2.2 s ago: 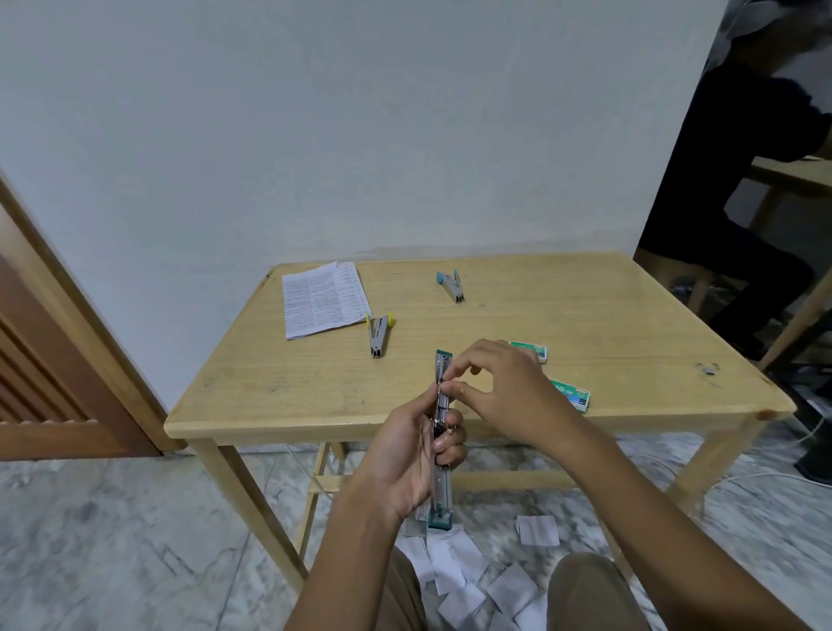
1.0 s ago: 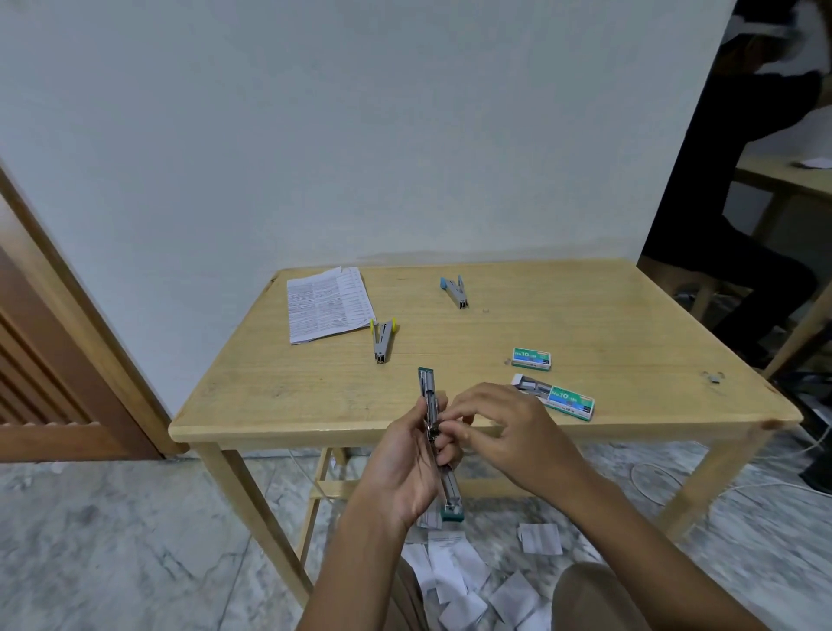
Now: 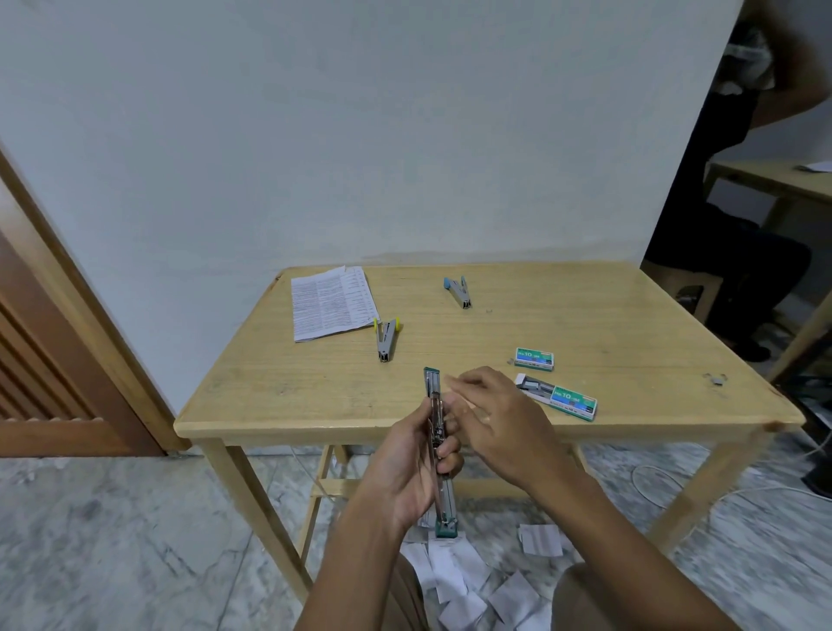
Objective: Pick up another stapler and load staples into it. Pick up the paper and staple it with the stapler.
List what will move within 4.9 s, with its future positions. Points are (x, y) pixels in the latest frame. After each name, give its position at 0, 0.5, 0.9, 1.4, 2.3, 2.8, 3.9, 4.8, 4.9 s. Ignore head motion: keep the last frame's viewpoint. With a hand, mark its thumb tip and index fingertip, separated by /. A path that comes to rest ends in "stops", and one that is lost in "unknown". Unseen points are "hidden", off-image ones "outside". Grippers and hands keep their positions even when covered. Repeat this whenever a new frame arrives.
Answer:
green-tipped metal stapler: (439, 450) (422, 418) (464, 400) (433, 399) (442, 330) (436, 336) (422, 293) (469, 330) (469, 335)
printed white paper: (331, 303) (331, 303) (331, 303) (331, 303) (331, 303) (343, 299) (330, 272) (373, 349) (375, 353)
left hand: (436, 399)/(459, 406) (406, 374)/(428, 377) (459, 395)/(481, 406) (424, 378)/(461, 409) (333, 320)/(299, 321) (335, 304)/(305, 321) (298, 300)/(309, 269) (302, 295)/(343, 314) (324, 305)/(348, 319)
right hand: (450, 394)/(439, 379) (446, 485)/(440, 451) (473, 356)/(448, 359) (440, 353)/(422, 371) (433, 286)/(426, 309) (428, 290)/(420, 310) (376, 275)/(376, 263) (425, 302)/(427, 300) (424, 305)/(426, 306)

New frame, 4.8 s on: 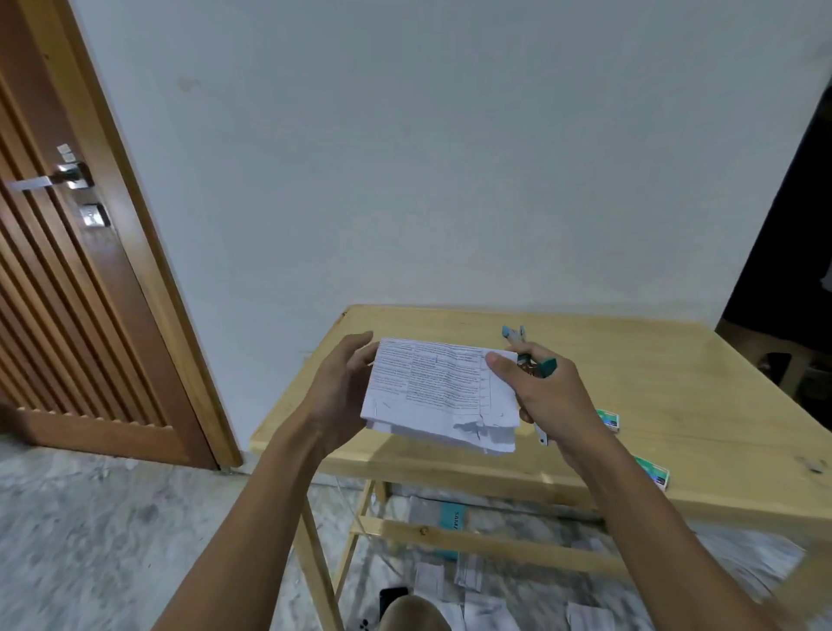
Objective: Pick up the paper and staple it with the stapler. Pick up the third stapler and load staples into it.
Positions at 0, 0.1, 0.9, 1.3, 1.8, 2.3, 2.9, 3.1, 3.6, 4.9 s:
green-tipped metal stapler: (536, 384) (535, 388) (532, 424) (501, 468) (498, 464) (490, 471) (490, 471) (494, 469) (534, 430) (478, 333)
printed white paper: (442, 393) (443, 397) (447, 392) (429, 375) (430, 375) (442, 381) (449, 379) (443, 382) (381, 373) (378, 372)
left hand: (381, 337)/(415, 357) (400, 347)/(418, 362) (470, 417)/(471, 411) (457, 404)/(453, 416) (452, 406)/(451, 419) (454, 398)/(454, 429) (451, 397)/(456, 416) (443, 397)/(455, 410) (384, 379)/(363, 392) (389, 379)/(372, 377)
right hand: (494, 352)/(495, 350) (493, 355)/(493, 356) (495, 381)/(494, 382) (473, 423)/(470, 418) (475, 426)/(460, 419) (470, 429)/(455, 425) (468, 432)/(458, 438) (475, 425)/(459, 428) (522, 400)/(510, 424) (474, 338)/(484, 347)

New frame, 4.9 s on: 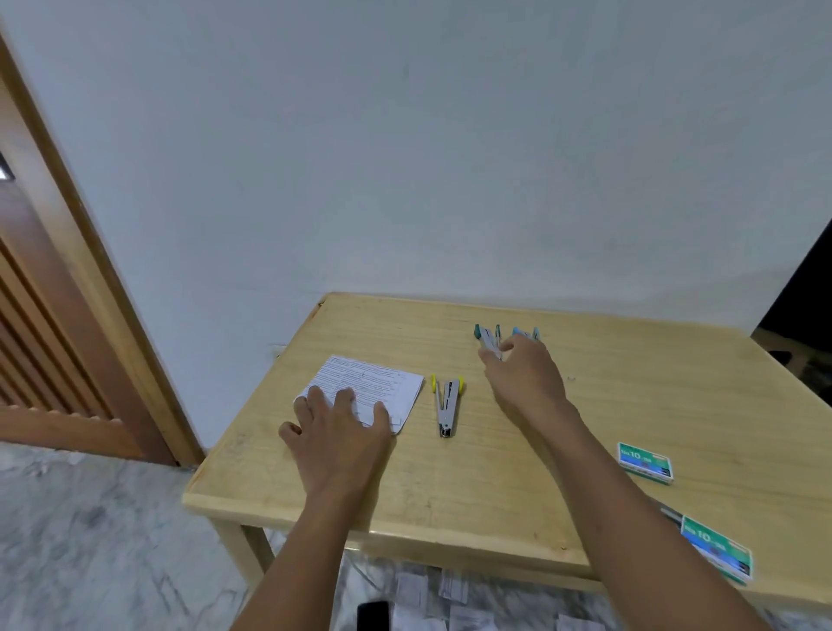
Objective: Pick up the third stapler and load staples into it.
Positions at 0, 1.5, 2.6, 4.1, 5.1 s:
green-tipped metal stapler: (490, 342) (512, 359) stops
yellow-tipped metal stapler: (447, 406) (535, 458) (536, 503) (522, 545) (515, 557)
left hand: (376, 402)/(354, 395) (479, 416)/(499, 441) (552, 498)/(566, 481) (554, 471)/(574, 470) (520, 463)/(546, 523)
right hand: (484, 348)/(495, 357) (589, 423)/(561, 435) (553, 475)/(535, 466) (567, 489)/(557, 437) (561, 557)/(566, 556)

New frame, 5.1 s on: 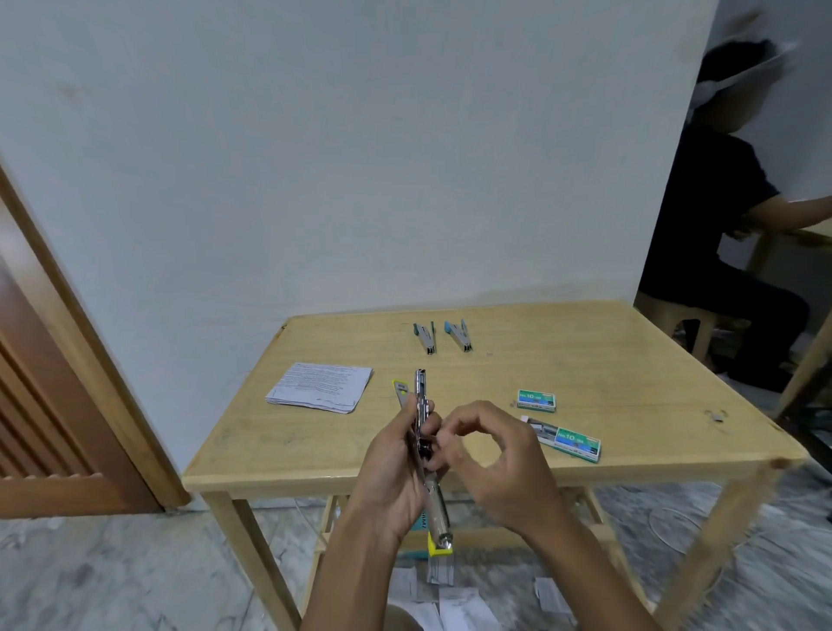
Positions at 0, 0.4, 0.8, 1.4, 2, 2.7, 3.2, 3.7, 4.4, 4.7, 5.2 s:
yellow-tipped metal stapler: (428, 459) (427, 465) (431, 470) (416, 453) (413, 454) (436, 461) (439, 463) (439, 463) (443, 464) (447, 468) (451, 486)
strip of staples: hidden hidden hidden hidden hidden hidden hidden hidden (537, 422) (522, 401) (461, 419)
left hand: (418, 391)/(434, 422) (427, 394)/(448, 408) (429, 399)/(442, 426) (422, 386)/(433, 407) (412, 400)/(422, 412) (433, 405)/(444, 418) (436, 407)/(446, 420) (438, 407)/(449, 420) (443, 406)/(454, 421) (451, 410)/(459, 422) (458, 418)/(473, 428)
right hand: (438, 435)/(441, 433) (427, 406)/(413, 392) (478, 397)/(444, 397) (473, 431)/(475, 400) (488, 396)/(468, 378) (536, 425)/(536, 435) (539, 423)/(533, 421) (537, 410)/(532, 410) (537, 417)/(539, 415) (519, 401)/(521, 397) (459, 420)/(462, 417)

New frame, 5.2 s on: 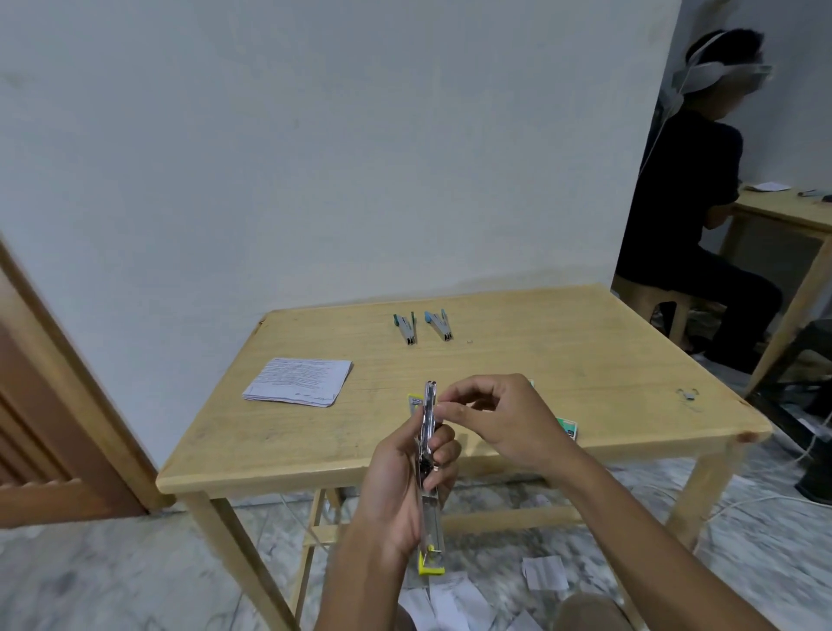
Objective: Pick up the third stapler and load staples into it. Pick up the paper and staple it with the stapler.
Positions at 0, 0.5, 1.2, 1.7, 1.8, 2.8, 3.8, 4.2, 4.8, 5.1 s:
yellow-tipped metal stapler: (428, 475) (424, 476) (417, 487) (416, 486) (416, 488) (403, 469) (410, 438) (413, 410) (396, 359) (389, 368)
printed white paper: (299, 381) (299, 381) (299, 381) (299, 381) (299, 381) (299, 381) (299, 381) (299, 381) (313, 373) (315, 357)
strip of staples: (435, 407) (424, 412) (415, 430) hidden hidden hidden hidden hidden hidden hidden
left hand: (433, 406)/(448, 416) (427, 408)/(448, 407) (420, 427)/(434, 436) (405, 429)/(424, 441) (409, 430)/(427, 444) (381, 420)/(393, 425) (383, 402)/(441, 442) (309, 372)/(279, 382) (294, 372)/(284, 373) (292, 349)/(291, 343)
right hand: (434, 409)/(436, 405) (423, 411)/(427, 412) (427, 430)/(420, 430) (423, 465)/(418, 456) (425, 449)/(420, 442) (416, 556)/(408, 496) (400, 392)/(395, 421) (398, 369)/(390, 395) (364, 353)/(379, 371) (351, 352)/(356, 362)

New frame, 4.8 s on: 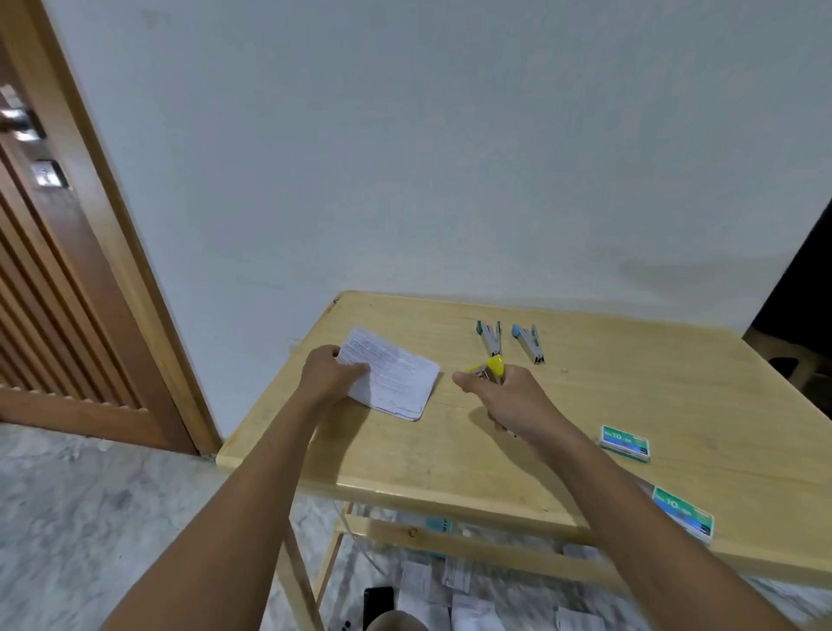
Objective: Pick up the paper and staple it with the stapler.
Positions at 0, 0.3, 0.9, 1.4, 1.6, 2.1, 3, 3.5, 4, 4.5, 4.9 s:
yellow-tipped metal stapler: (491, 384) (482, 393) (519, 450) (567, 454) (551, 434) (555, 433) (530, 482) (530, 499) (534, 513) (519, 502) (518, 506)
printed white paper: (387, 373) (402, 366) (438, 408) (472, 457) (485, 473) (486, 490) (484, 441) (491, 451) (492, 448) (501, 431) (490, 429)
left hand: (367, 368)/(356, 366) (378, 350)/(375, 340) (408, 379)/(412, 368) (437, 394)/(408, 360) (444, 393)/(443, 387) (459, 439)/(462, 443) (482, 439)/(475, 425) (483, 445)/(482, 443) (491, 441)/(489, 439) (536, 495)/(533, 515) (506, 480)/(505, 485)
right hand: (456, 370)/(468, 393) (441, 365)/(444, 377) (480, 399)/(471, 403) (519, 393)/(500, 422) (494, 425)/(503, 443) (501, 422)/(497, 424) (472, 486)/(485, 418) (493, 482)/(475, 427) (498, 454)/(469, 429) (504, 432)/(475, 411) (490, 430)/(465, 437)

